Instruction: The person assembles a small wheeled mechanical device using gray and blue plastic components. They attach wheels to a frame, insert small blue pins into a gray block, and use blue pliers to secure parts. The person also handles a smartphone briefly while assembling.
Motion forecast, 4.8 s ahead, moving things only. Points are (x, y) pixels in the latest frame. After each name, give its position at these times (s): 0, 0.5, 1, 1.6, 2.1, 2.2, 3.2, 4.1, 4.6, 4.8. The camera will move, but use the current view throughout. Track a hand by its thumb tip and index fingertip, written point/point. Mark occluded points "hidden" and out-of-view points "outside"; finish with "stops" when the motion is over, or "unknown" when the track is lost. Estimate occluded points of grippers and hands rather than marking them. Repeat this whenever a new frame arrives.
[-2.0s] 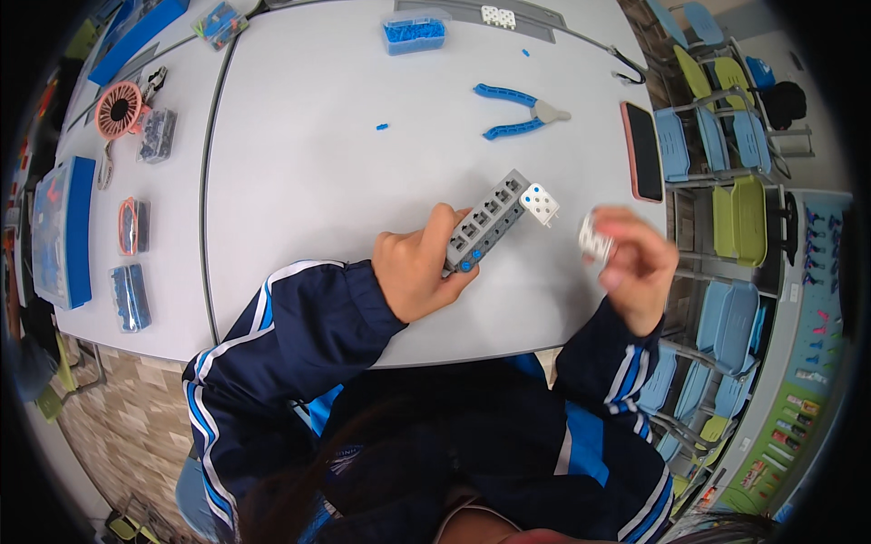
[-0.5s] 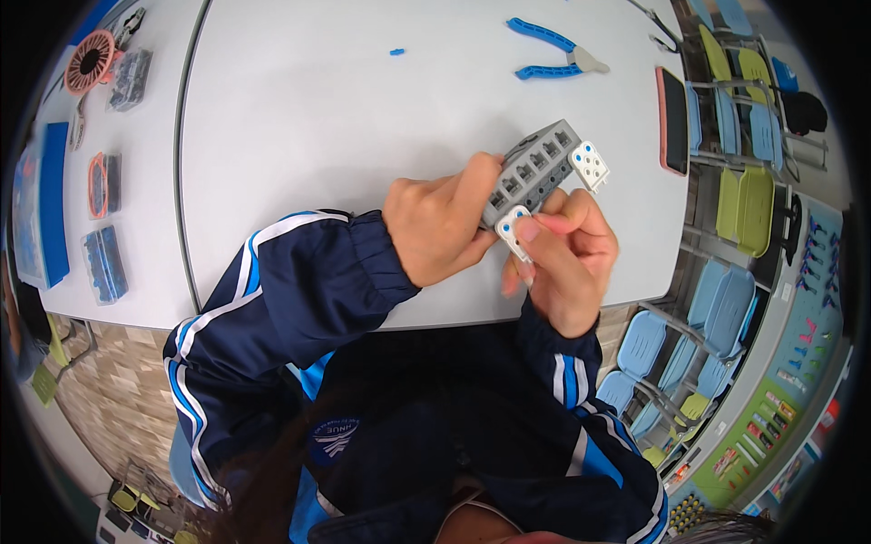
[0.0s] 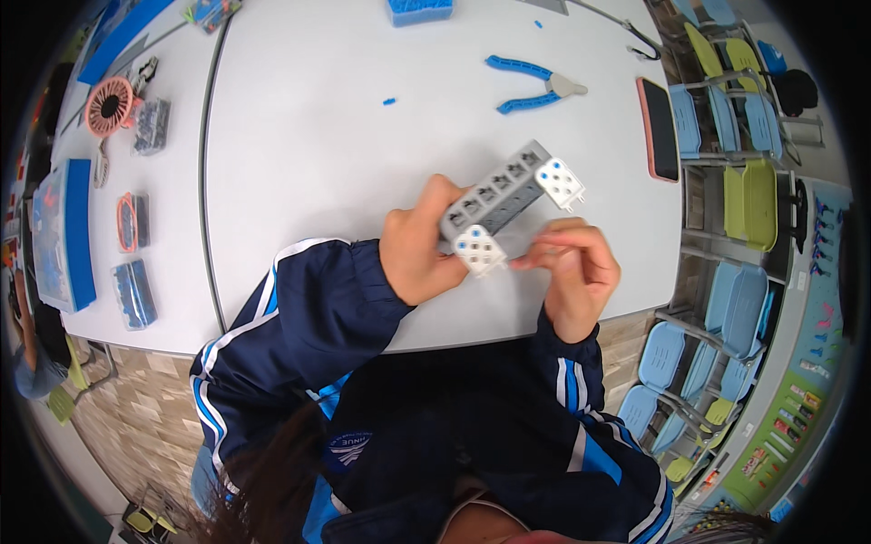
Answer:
gray controller block with ports: (495, 197) (545, 215) (486, 206) (496, 213) (499, 223) (501, 224) stops
white plastic connector: (479, 250) (503, 287) (459, 267) (463, 257) hidden hidden hidden hidden hidden hidden
white plastic connector: outside outside outside outside (614, 202) (591, 227) (567, 221) (566, 219) stops
left hand: (488, 239)/(472, 195) (469, 355)/(521, 201) (483, 237)/(490, 188) (480, 233)/(494, 187) (466, 241)/(493, 193) (464, 242)/(491, 194) (469, 245)/(496, 194) (478, 247)/(497, 196) (473, 249)/(497, 197) (468, 255)/(493, 199)
right hand: (545, 237)/(553, 232) (552, 221)/(559, 151) (559, 40)/(536, 8) outside (621, 207)/(620, 183) (590, 230)/(592, 202) (577, 221)/(580, 222) (577, 216)/(582, 226) (571, 214)/(584, 236) (567, 212)/(580, 235)

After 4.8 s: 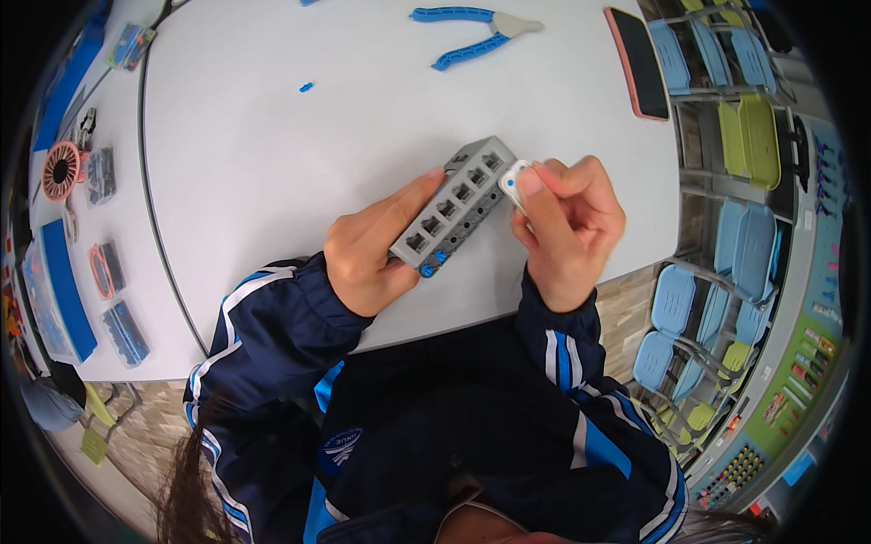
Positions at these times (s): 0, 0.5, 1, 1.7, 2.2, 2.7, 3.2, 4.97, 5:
white plastic connector: (517, 185) (519, 188) (533, 195) (525, 187) stops
white plastic connector: hidden hidden outside (564, 288) (452, 273) (445, 271) (444, 271) (446, 282) (447, 282)
left hand: (426, 238)/(440, 171) (431, 235)/(439, 170) (432, 237)/(449, 172) (426, 227)/(442, 166) (440, 232)/(446, 168) (444, 235)/(446, 166) (439, 238)/(441, 169) (432, 233)/(442, 174) (432, 231)/(441, 173)
right hand: (528, 175)/(549, 200) (564, 129)/(556, 146) outside (580, 306)/(596, 267) (463, 282)/(476, 269) (460, 269)/(473, 271) (452, 268)/(470, 273) (458, 274)/(479, 269) (458, 271)/(479, 267)

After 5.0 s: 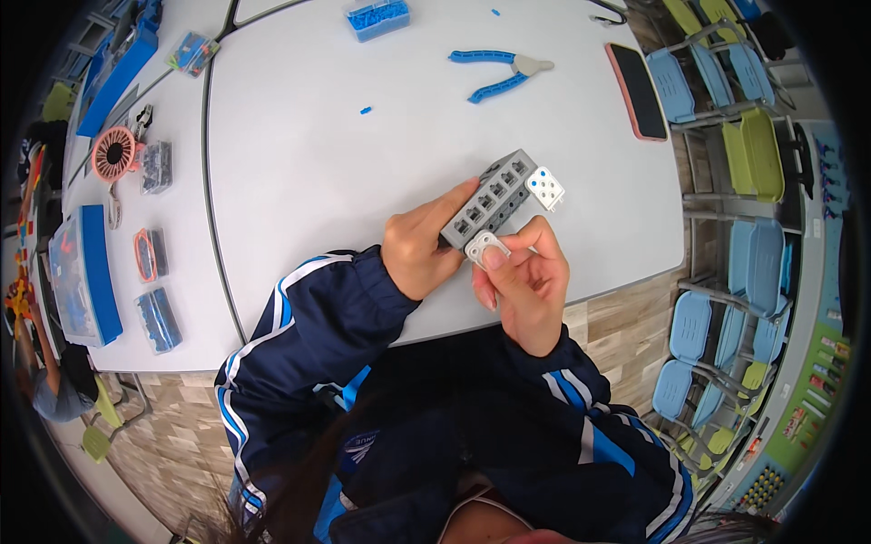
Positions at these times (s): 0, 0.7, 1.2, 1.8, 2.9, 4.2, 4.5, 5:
gray controller block with ports: (490, 200) (494, 196) (494, 198) (494, 199) (447, 153) (405, 17) (394, 15) hidden
white plastic connector: (546, 188) (550, 185) (550, 185) (547, 184) (511, 160) hidden hidden hidden
white plastic connector: (486, 250) (487, 245) (489, 250) (489, 250) (449, 218) hidden hidden hidden
left hand: (467, 229)/(477, 176) (474, 229)/(479, 169) (479, 233)/(477, 169) (477, 236)/(475, 170) (446, 159)/(435, 135) (409, 46)/(420, 23) (405, 33)/(416, 16) (297, 117)/(305, 87)
right hand: (493, 250)/(510, 249) (488, 249)/(511, 249) (492, 251)/(515, 255) (488, 252)/(516, 257) (708, 471)/(728, 396) (674, 179)/(634, 128) (621, 85)/(630, 74) (617, 90)/(650, 79)

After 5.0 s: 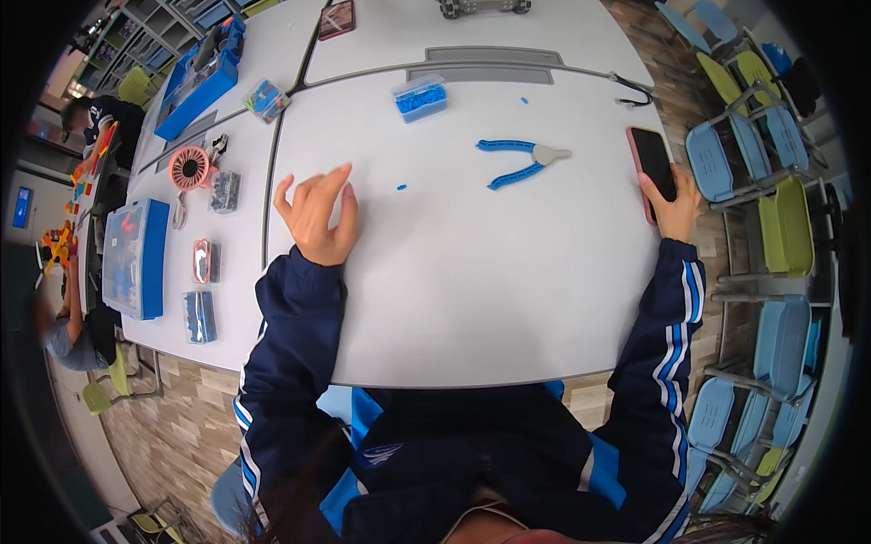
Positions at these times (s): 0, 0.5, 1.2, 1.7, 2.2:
left hand: (347, 188)/(355, 166) (410, 182)/(411, 174) (528, 106)/(531, 100) (514, 101)/(510, 103) (432, 108)/(427, 109)

